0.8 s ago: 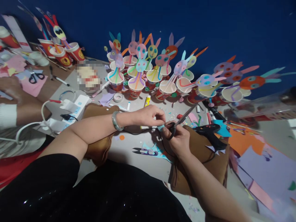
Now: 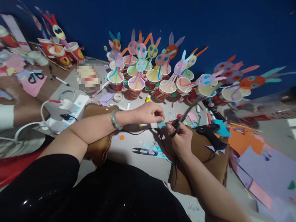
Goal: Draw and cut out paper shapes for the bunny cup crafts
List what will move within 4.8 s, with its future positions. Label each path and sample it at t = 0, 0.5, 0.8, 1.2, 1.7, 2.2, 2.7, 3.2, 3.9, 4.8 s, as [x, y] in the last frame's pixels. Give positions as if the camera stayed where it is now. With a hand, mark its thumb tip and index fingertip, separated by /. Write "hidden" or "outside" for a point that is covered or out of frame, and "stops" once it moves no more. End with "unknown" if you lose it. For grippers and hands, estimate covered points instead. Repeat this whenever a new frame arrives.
black-handled scissors: [182, 119] [186, 120] [187, 120] [181, 122] [164, 127] [164, 126] [167, 126] [176, 124] [175, 124] [189, 118]
small light blue paper piece: [161, 124] [169, 121] [169, 118] [165, 102] [163, 98] [163, 98] [166, 102] [169, 108] [168, 106] [169, 112]
left hand: [161, 119]/[162, 121] [170, 124]/[165, 121] [169, 123]/[167, 120] [165, 101]/[162, 104] [162, 96]/[161, 99] [163, 97]/[161, 100] [165, 99]/[160, 104] [174, 105]/[164, 110] [173, 104]/[163, 108] [172, 111]/[163, 114]
right hand: [166, 124]/[167, 127] [169, 123]/[171, 128] [169, 123]/[171, 127] [168, 132]/[166, 134] [166, 143]/[158, 143] [166, 142]/[158, 142] [171, 141]/[159, 141] [190, 138]/[165, 140] [190, 134]/[171, 142] [173, 123]/[173, 126]

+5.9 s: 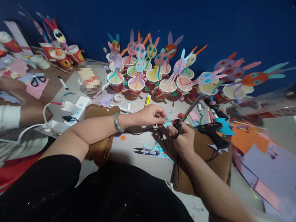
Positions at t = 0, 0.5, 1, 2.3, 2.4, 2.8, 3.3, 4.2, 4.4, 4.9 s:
black-handled scissors: [183, 120] [186, 123] [188, 122] [186, 129] [186, 129] [192, 125] [184, 120] [180, 121] [184, 122] [185, 121]
left hand: [165, 123]/[165, 121] [167, 124]/[166, 121] [167, 123]/[168, 120] [170, 125]/[162, 117] [170, 124]/[162, 117] [169, 122]/[162, 116] [164, 122]/[164, 122] [163, 124]/[163, 126] [163, 125]/[163, 127] [169, 125]/[167, 123]
right hand: [166, 125]/[169, 127] [169, 124]/[172, 127] [169, 124]/[172, 125] [168, 127]/[169, 128] [168, 127]/[170, 128] [171, 124]/[173, 119] [168, 123]/[170, 121] [164, 126]/[169, 127] stops

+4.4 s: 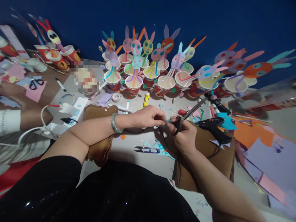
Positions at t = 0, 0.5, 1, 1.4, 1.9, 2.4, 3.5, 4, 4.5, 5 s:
black-handled scissors: [183, 118] [184, 117] [182, 119] [179, 118] [183, 117] [180, 117] [178, 119] [177, 120] [175, 122] [174, 120]
left hand: [162, 123]/[163, 125] [168, 122]/[166, 121] [167, 121]/[166, 121] [166, 118]/[166, 119] [169, 117]/[166, 116] [167, 122]/[164, 119] [164, 124]/[161, 123] [168, 127]/[161, 123] [166, 128]/[163, 123] [162, 123]/[160, 117]

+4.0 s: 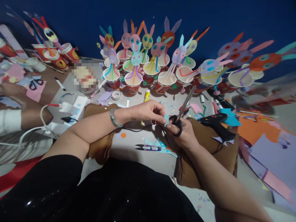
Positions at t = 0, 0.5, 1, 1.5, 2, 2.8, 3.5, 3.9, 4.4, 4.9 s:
black-handled scissors: [178, 117] [177, 119] [176, 117] [175, 117] [173, 118] [176, 116] [183, 114] [179, 115] [175, 120] [165, 122]
small light blue paper piece: [166, 120] [165, 121] [164, 122] [164, 120] [163, 121] [164, 120] [166, 118] [163, 124] [163, 94] [160, 90]
left hand: [169, 124]/[162, 120] [168, 126]/[164, 120] [163, 121]/[161, 114] [163, 121]/[162, 115] [157, 119]/[163, 111] [160, 120]/[165, 115] [162, 121]/[166, 117] [163, 124]/[162, 124] [162, 93]/[160, 95] [159, 89]/[158, 92]

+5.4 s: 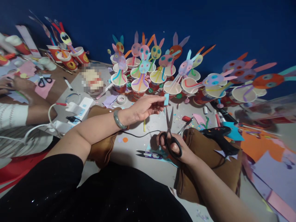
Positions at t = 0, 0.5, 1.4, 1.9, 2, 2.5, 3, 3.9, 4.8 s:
black-handled scissors: [169, 131] [169, 130] [172, 129] [175, 129] [175, 129] [176, 129] [175, 129] [194, 122] [173, 124]
small light blue paper piece: [166, 99] [167, 99] [170, 103] [172, 110] [172, 111] [172, 110] [171, 109] [167, 121] [163, 131]
left hand: [165, 98]/[164, 100] [165, 98]/[164, 100] [173, 100]/[167, 105] [178, 110]/[168, 112] [179, 111]/[168, 113] [179, 110]/[168, 113] [177, 110]/[168, 112] [165, 123]/[163, 122] [160, 135]/[157, 132]
right hand: [174, 146]/[164, 147] [173, 145]/[165, 147] [179, 144]/[166, 147] [185, 142]/[166, 145] [186, 141]/[166, 145] [189, 139]/[170, 147] [185, 136]/[171, 147] [175, 126]/[174, 131] [161, 132]/[166, 134]

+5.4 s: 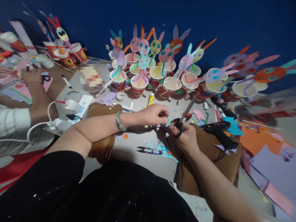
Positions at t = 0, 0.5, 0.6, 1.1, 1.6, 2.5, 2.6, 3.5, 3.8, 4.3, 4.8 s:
black-handled scissors: [183, 118] [189, 119] [190, 119] [174, 122] stops
small light blue paper piece: [168, 122] [174, 118] [174, 118] [172, 114] [172, 114] [172, 113] [172, 113] [170, 112] stops
left hand: [166, 120]/[166, 120] [178, 119]/[172, 119] [179, 119]/[172, 119] [178, 113]/[170, 112] [174, 112]/[169, 113] [174, 111]/[169, 112] [174, 111]/[170, 111] [173, 112]/[168, 111] stops
right hand: [167, 125]/[171, 128] [172, 122]/[174, 128] [171, 123]/[174, 127] [165, 135]/[165, 130] [165, 136]/[165, 133] [167, 134]/[167, 135] [167, 134]/[167, 135] [166, 134]/[168, 135] stops

